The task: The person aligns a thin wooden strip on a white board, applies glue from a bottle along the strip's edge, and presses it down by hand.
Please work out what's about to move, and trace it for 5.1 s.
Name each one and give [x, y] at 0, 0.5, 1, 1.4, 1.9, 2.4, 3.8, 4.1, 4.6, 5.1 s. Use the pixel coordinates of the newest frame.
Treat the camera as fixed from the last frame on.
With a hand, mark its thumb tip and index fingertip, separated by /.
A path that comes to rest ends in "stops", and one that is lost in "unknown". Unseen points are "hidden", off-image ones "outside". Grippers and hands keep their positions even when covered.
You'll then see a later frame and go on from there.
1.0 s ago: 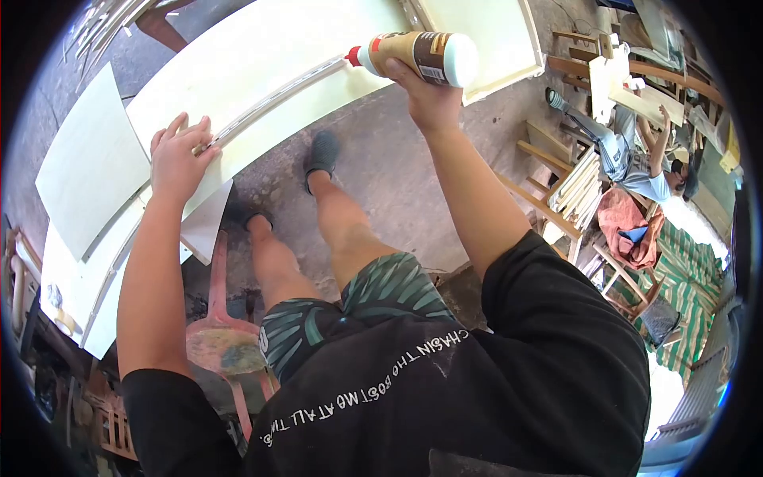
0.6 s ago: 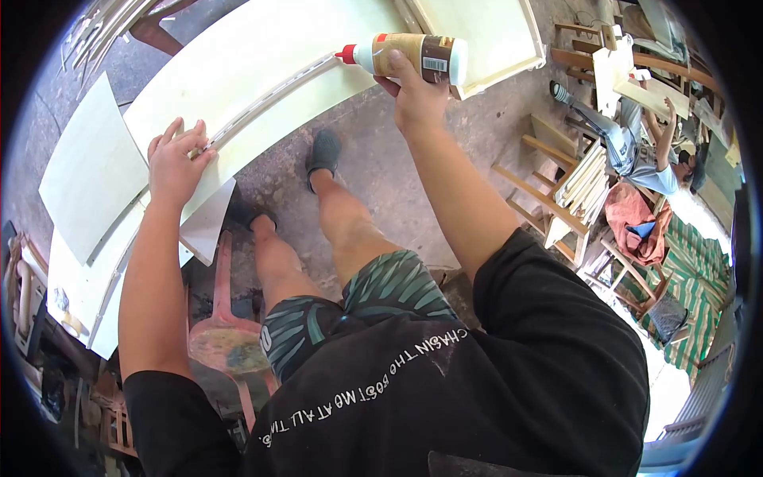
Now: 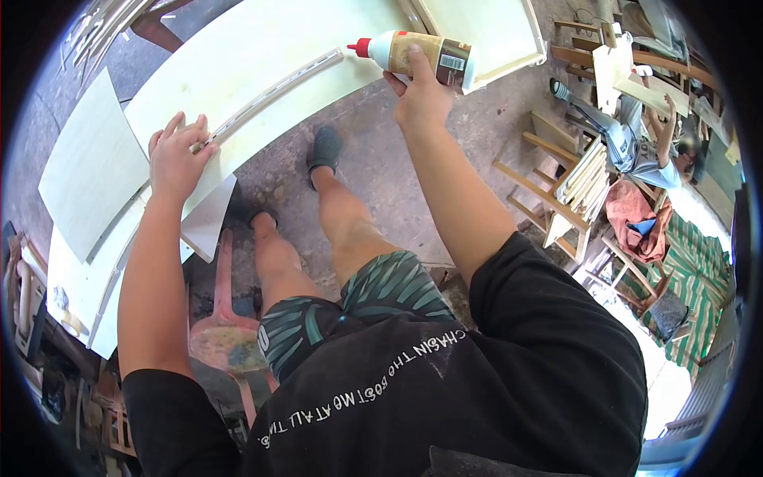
glue bottle with red nozzle: [417, 57] [410, 54] [412, 60] [409, 57] [413, 61] [397, 67] [240, 144] stops
right hand: [410, 50]/[424, 49] [403, 46]/[420, 44] [406, 53]/[421, 52] [406, 48]/[418, 48] [408, 53]/[418, 53] [396, 61]/[403, 59] [220, 173]/[229, 130] [223, 167]/[232, 127] [222, 162]/[233, 124] [220, 162]/[234, 123]

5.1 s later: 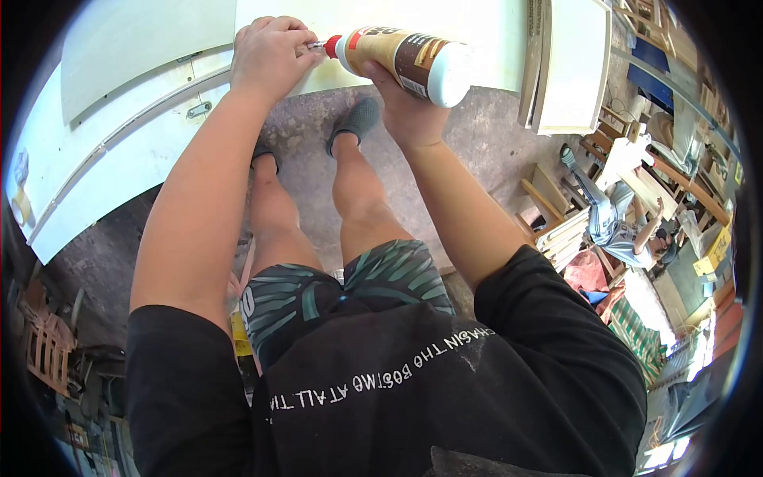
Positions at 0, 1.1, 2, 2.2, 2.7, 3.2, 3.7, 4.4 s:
glue bottle with red nozzle: [401, 62] [479, 66] [509, 67] [483, 60] [444, 71] [423, 78] [319, 63] outside
left hand: [315, 55]/[309, 41] [314, 53]/[309, 39] [315, 53]/[312, 38] [314, 54]/[309, 39] [316, 55]/[315, 36] [217, 134]/[204, 115] [176, 141]/[173, 138] [192, 237]/[196, 248]
right hand: [362, 67]/[396, 43] [452, 59]/[475, 48] [494, 61]/[510, 53] [456, 57]/[476, 47] [417, 73]/[442, 57] [407, 86]/[426, 61] [293, 75]/[326, 39] [208, 40]/outside

